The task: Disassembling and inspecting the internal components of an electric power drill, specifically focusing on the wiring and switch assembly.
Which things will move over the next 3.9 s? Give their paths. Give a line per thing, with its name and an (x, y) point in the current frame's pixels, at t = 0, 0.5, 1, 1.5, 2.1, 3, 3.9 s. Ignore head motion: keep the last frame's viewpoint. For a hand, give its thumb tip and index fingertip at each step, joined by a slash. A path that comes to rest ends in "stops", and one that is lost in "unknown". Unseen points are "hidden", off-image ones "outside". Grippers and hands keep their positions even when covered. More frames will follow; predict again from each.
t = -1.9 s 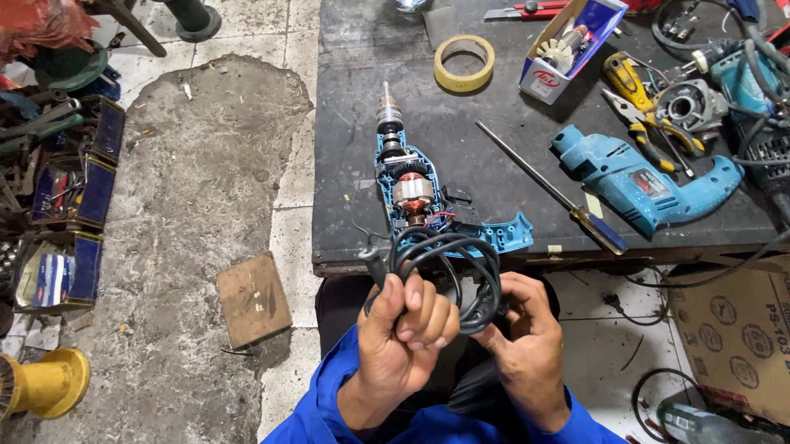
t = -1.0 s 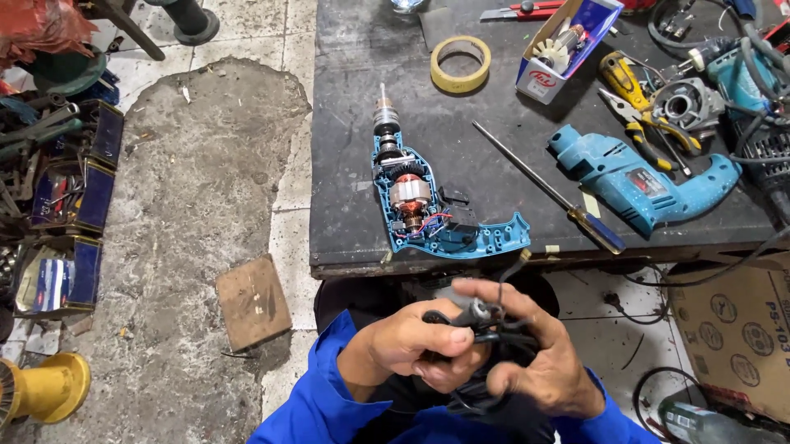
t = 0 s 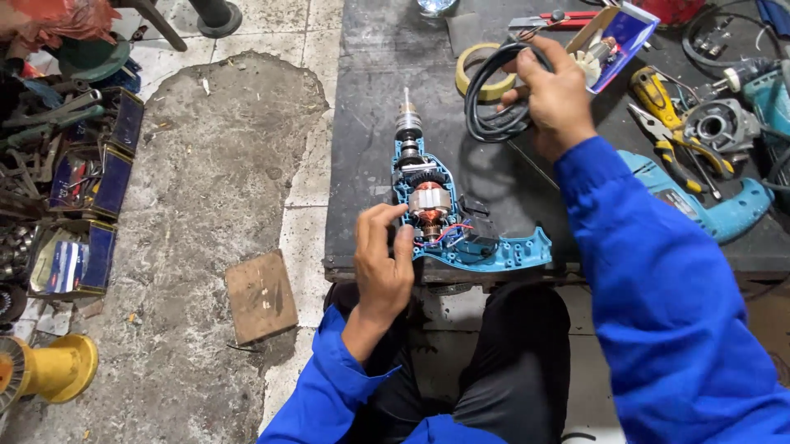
coiled black power cord: (500, 92) (497, 117) stops
black trigger switch assembly: (478, 247) (478, 247) (478, 247) (483, 227) (486, 234) (484, 236) (480, 230)
left hand: (405, 227)/(403, 210) (408, 227)/(408, 209) (411, 227)/(412, 210) (410, 227)/(411, 210) (433, 241)/(434, 221) (452, 245)/(456, 235) (450, 232)/(453, 227)
right hand: (520, 54)/(518, 38) (530, 104)/(563, 45) (480, 246)/(477, 190) (483, 250)/(481, 181) (474, 256)/(499, 199) (473, 256)/(498, 202) (482, 256)/(492, 208)

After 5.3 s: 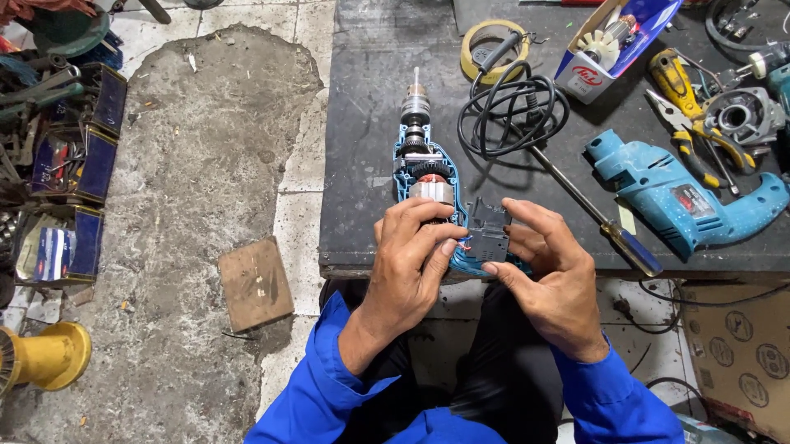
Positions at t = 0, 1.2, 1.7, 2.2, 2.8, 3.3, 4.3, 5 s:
open blue drill body with exposed motor: (432, 195) (432, 197) (432, 197) (432, 197) (432, 197) (432, 197) (438, 197) (449, 196)
black trigger switch assembly: (488, 236) (487, 239) (488, 239) (485, 239) (486, 241) (489, 241) (448, 249) (456, 245)
left hand: (452, 241)/(467, 232) (474, 254)/(465, 219) (472, 251)/(468, 218) (464, 247)/(468, 217) (463, 250)/(470, 220) (465, 253)/(466, 221) (475, 262)/(464, 228) (473, 255)/(464, 211)
right hand: (480, 264)/(507, 201) (485, 270)/(509, 206) (482, 271)/(508, 203) (476, 276)/(505, 204) (487, 267)/(510, 209) (486, 265)/(509, 207) (462, 284)/(472, 259) (589, 219)/(609, 191)

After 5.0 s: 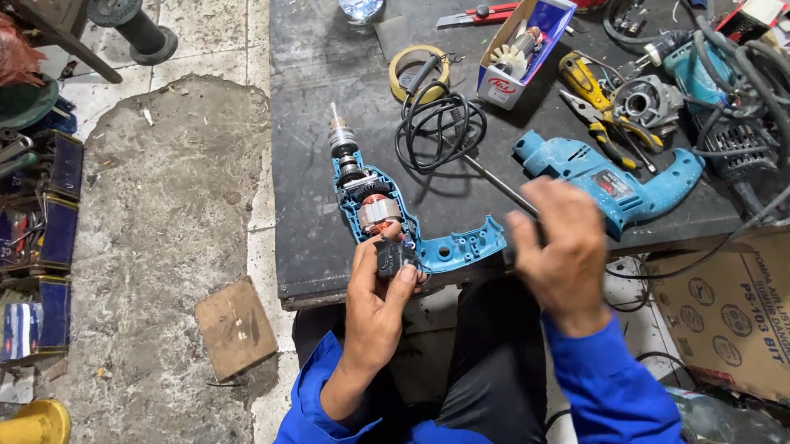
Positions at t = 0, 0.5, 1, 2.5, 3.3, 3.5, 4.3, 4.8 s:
open blue drill body with exposed motor: (380, 213) (378, 211) (372, 208) (366, 211) (365, 218) stops
black trigger switch assembly: (393, 258) (384, 256) (380, 254) (376, 261) (366, 273) (371, 274) (379, 273) (380, 273)
red utility knife: (485, 15) (485, 15) (481, 13) (519, 85) (461, 286) (454, 295) stops
left hand: (408, 265)/(398, 225) (380, 260)/(370, 220) (372, 254)/(378, 224) (375, 270)/(380, 233) (354, 273)/(357, 256) (361, 276)/(357, 249) (373, 277)/(375, 248) (372, 275)/(373, 249)
right hand: (513, 215)/(525, 188) (534, 137)/(555, 95) (490, 10)/(516, 18) (514, 47)/(534, 69) (450, 288)/(449, 278) (438, 294)/(435, 284) (432, 296)/(428, 286) (430, 295)/(428, 281)

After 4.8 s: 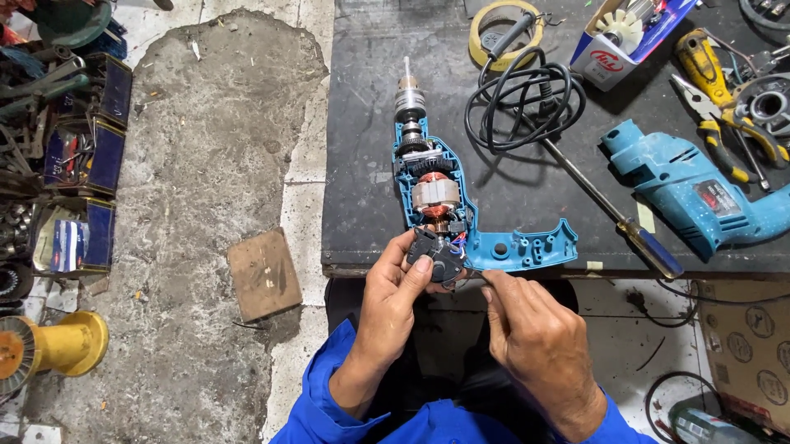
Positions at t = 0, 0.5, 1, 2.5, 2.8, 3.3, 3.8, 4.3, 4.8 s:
black trigger switch assembly: (434, 257) (438, 257) (441, 258) (443, 257) (440, 254) (443, 253) (478, 274) (488, 281) (481, 274)
red utility knife: (516, 296) (529, 304) (527, 301) (524, 301) (530, 300) (528, 297) (542, 328) (534, 337) (535, 333)
left hand: (428, 258)/(429, 229) (433, 261)/(436, 230) (437, 262)/(437, 232) (438, 262)/(437, 233) (433, 251)/(432, 227) (439, 255)/(438, 224) (476, 284)/(470, 266) (462, 294)/(464, 255) (468, 288)/(458, 258)
right hand: (489, 289)/(488, 274) (492, 279)/(488, 263) (492, 276)/(479, 259) (478, 276)/(476, 265) (493, 273)/(491, 257) (492, 278)/(491, 264) (518, 296)/(508, 254) (494, 288)/(495, 262) (498, 283)/(499, 260)

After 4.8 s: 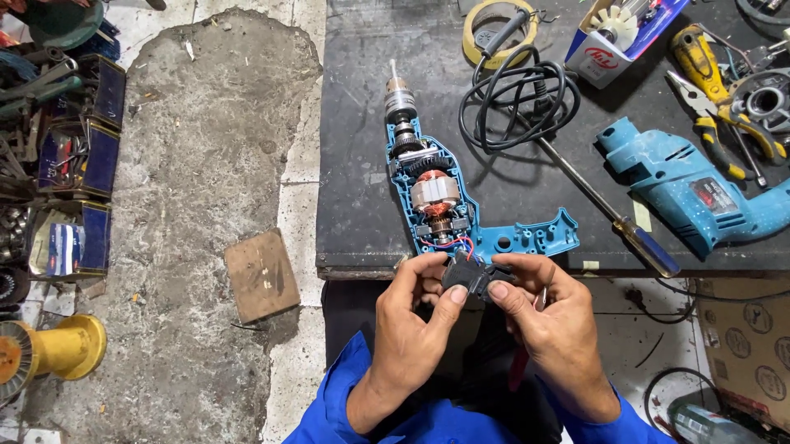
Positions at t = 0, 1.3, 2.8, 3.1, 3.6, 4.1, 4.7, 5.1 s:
black trigger switch assembly: (474, 276) (467, 275) (477, 286) (435, 257) (428, 249) (432, 259) stops
red utility knife: (528, 335) (530, 323) (535, 324) (538, 325) (506, 296) (510, 298) stops
left hand: (460, 291)/(450, 260) (464, 288)/(463, 262) (470, 291)/(480, 267) (442, 271)/(427, 230) (420, 256)/(414, 219) (428, 270)/(423, 241) (426, 273)/(422, 244) (422, 270)/(415, 240)
right hand: (491, 285)/(492, 262) (484, 292)/(503, 260) (491, 293)/(494, 269) (556, 281)/(497, 281) (500, 277)/(491, 278) (473, 275)/(474, 267) (467, 278)/(468, 267) (468, 270)/(462, 256)

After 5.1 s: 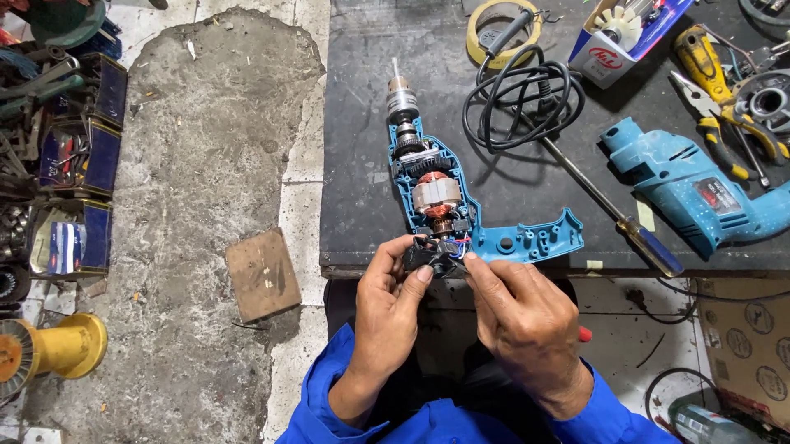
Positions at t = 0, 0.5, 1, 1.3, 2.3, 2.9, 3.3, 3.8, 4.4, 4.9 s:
left hand: (427, 269)/(420, 240) (424, 266)/(419, 239) (422, 258)/(419, 227) (422, 256)/(417, 227) (419, 252)/(414, 223) (426, 255)/(421, 228) (426, 256)/(421, 228) (424, 252)/(423, 226) (428, 251)/(426, 225) (432, 255)/(426, 226)

